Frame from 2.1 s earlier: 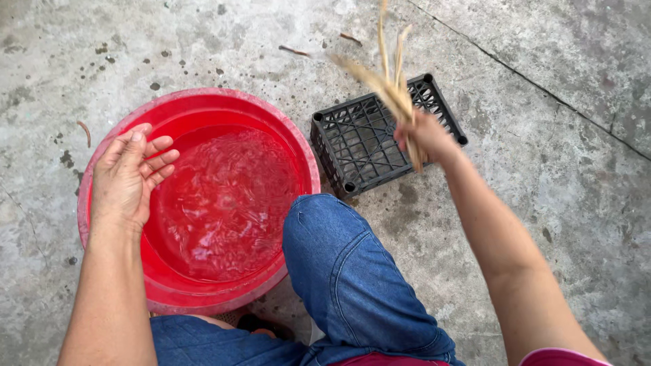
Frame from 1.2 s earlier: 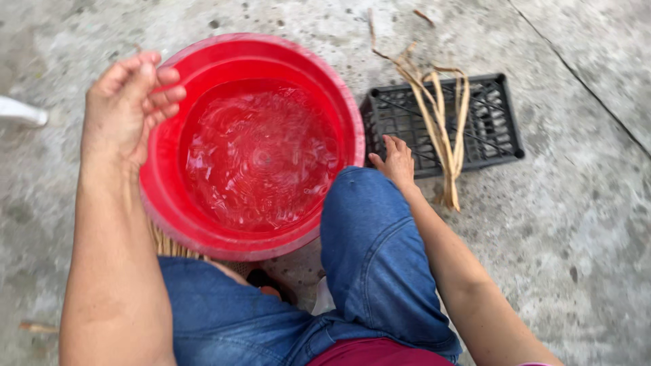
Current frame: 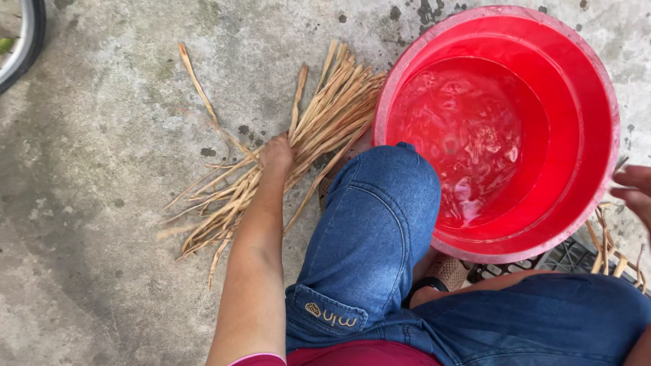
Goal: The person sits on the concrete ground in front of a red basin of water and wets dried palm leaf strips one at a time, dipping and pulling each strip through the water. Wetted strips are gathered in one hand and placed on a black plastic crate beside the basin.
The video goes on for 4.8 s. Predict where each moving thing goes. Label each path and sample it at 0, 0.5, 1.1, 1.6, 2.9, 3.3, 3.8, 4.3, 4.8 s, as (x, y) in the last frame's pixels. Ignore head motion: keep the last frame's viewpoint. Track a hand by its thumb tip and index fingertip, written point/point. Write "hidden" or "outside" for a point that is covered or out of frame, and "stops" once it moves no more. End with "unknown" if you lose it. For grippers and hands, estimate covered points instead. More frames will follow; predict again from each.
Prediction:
handful of long tan palm leaf strips: (295, 122) (257, 96) (292, 123) (272, 107) (323, 62) outside (464, 89) (442, 113) (436, 103)
left hand: (298, 149)/(285, 137) (267, 105)/(264, 103) (286, 134)/(282, 126) (270, 126)/(264, 116) (425, 94)/(438, 95) (579, 100)/(604, 78) (469, 100)/(471, 98) (433, 145)/(436, 135) (419, 160)/(424, 152)
right hand: (614, 194)/(613, 173) (517, 153)/(515, 133) (507, 179)/(507, 161) (490, 158)/(486, 141) (431, 144)/(486, 71) (548, 56)/(552, 40) (467, 131)/(498, 134) (418, 158)/(423, 165) (387, 160)/(389, 165)

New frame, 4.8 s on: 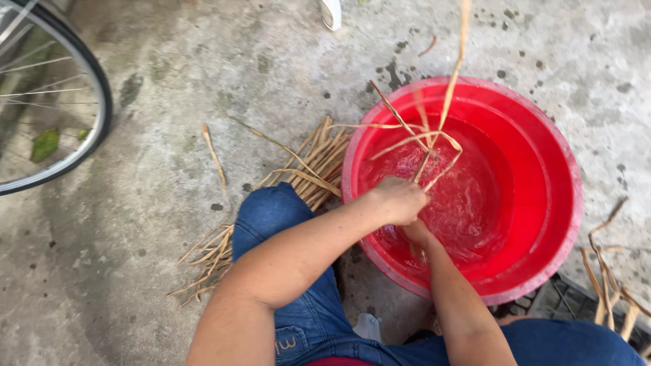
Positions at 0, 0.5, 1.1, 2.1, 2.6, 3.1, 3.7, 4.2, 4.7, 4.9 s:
handful of long tan palm leaf strips: (427, 163) (438, 154) (437, 149) (430, 184) (427, 167) (420, 176) (429, 181) (424, 154) (414, 142) (421, 141)
left hand: (410, 214)/(415, 207) (402, 198)/(404, 197) (422, 194)/(418, 188) (393, 196)/(377, 206) (403, 191)/(393, 204) (346, 163)/(339, 180) (400, 199)/(389, 212) (353, 136)/(362, 149) (385, 170)/(388, 166) (395, 187)/(391, 192)
right hand: (393, 216)/(397, 221) (413, 207)/(419, 210) (462, 172)/(461, 172) (503, 177)/(501, 184) (441, 165)/(416, 168) (525, 203)/(522, 208) (416, 173)/(393, 182) (531, 212)/(500, 201) (452, 216)/(450, 223) (435, 204)/(436, 205)

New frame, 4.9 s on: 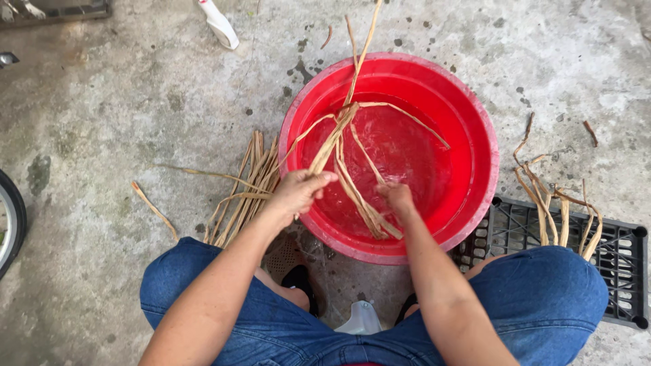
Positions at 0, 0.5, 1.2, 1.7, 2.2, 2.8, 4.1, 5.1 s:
handful of long tan palm leaf strips: (342, 127) (345, 140) (346, 139) (336, 155) (321, 109) (344, 163) (320, 134) (356, 134)
left hand: (330, 178)/(330, 183) (340, 173)/(337, 173) (334, 177)/(330, 190) (294, 162)/(296, 176) (273, 156)/(286, 151) (315, 178)/(319, 192) (302, 151)/(303, 156) (342, 168)/(339, 168)
right hand: (380, 179)/(381, 180) (348, 158)/(346, 161) (369, 148)/(357, 157) (445, 144)/(435, 147) (416, 147)/(379, 150) (407, 146)/(400, 148) (366, 202)/(366, 203) (378, 145)/(368, 151)

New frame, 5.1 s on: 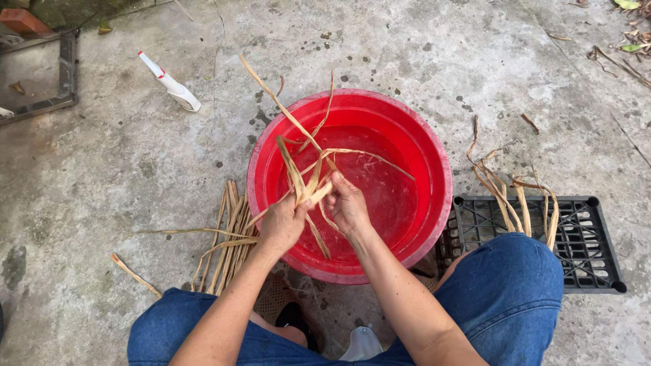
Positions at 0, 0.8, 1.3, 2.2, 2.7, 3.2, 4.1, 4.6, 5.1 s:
handful of long tan palm leaf strips: (315, 168) (329, 184) (334, 175) (310, 183) (314, 170) (288, 193) (238, 172) (265, 170) (290, 180)
left hand: (308, 202)/(307, 202) (268, 215)/(275, 226) (292, 203)/(290, 204) (234, 198)/(236, 216) (265, 210)/(270, 212) (191, 200)/(201, 212) (166, 191)/(174, 180) (211, 180)/(216, 170) (284, 198)/(287, 197)
right hand: (338, 174)/(330, 181) (443, 153)/(429, 159) (317, 189)/(304, 191) (417, 158)/(408, 162) (367, 167)/(342, 169) (397, 174)/(385, 176) (332, 203)/(332, 197) (349, 211)/(353, 209) (326, 210)/(326, 209)

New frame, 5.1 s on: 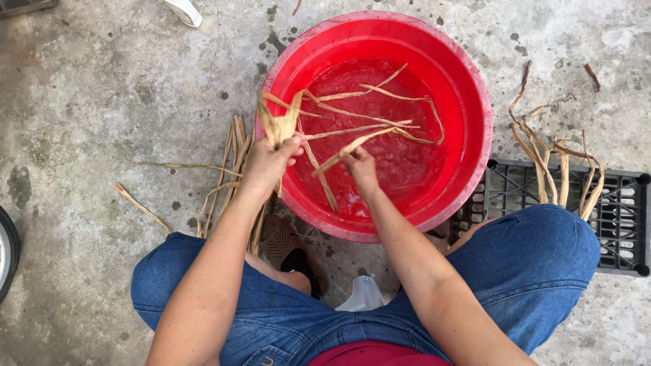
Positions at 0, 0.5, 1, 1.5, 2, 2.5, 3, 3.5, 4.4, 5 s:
handful of long tan palm leaf strips: (305, 117) (320, 113) (284, 122) (325, 129) (247, 99) (259, 103) (300, 107) (317, 120) (322, 137) (265, 129)
left hand: (298, 137)/(301, 137) (319, 159)/(314, 166) (231, 152)/(237, 163) (319, 176)/(314, 179) (147, 116)/(160, 119) (244, 118)/(251, 123) (308, 139)/(305, 139) (321, 153)/(312, 140) (305, 179)/(298, 175) (212, 151)/(213, 160)
right hand: (341, 153)/(341, 152) (327, 136)/(322, 142) (450, 116)/(438, 118) (345, 128)/(334, 145) (442, 128)/(418, 128) (342, 172)/(340, 171) (346, 159)/(340, 161) (329, 140)/(325, 144) (353, 128)/(344, 142) (454, 130)/(428, 127)

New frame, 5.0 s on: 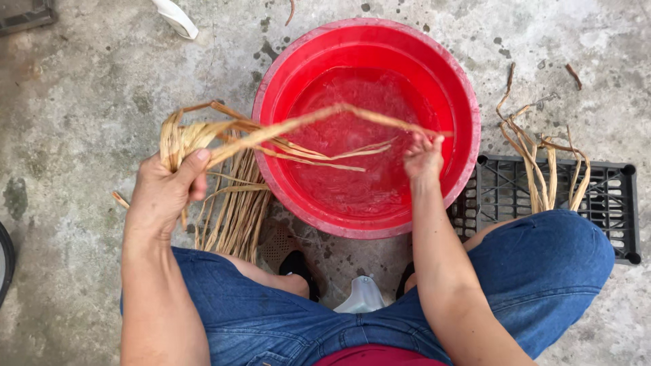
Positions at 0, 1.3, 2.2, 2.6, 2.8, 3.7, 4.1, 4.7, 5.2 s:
handful of long tan palm leaf strips: (259, 135) (291, 134) (308, 101) (335, 145) (333, 140) (328, 143) (334, 141) (351, 152) (356, 132)
left hand: (208, 156)/(209, 165) (269, 159)/(272, 167) (310, 132)/(316, 130) (329, 184)/(323, 184) (336, 181)/(333, 182) (352, 152)/(363, 158) (353, 152)/(361, 162) (367, 178)/(365, 183) (326, 113)/(335, 115)
right hand: (444, 133)/(418, 131) (382, 128)/(345, 136) (329, 165)/(320, 164) (366, 170)/(367, 164) (352, 171)/(359, 167) (362, 160)/(360, 157) (355, 171)/(354, 166) (348, 201)/(351, 199) (437, 154)/(436, 157)

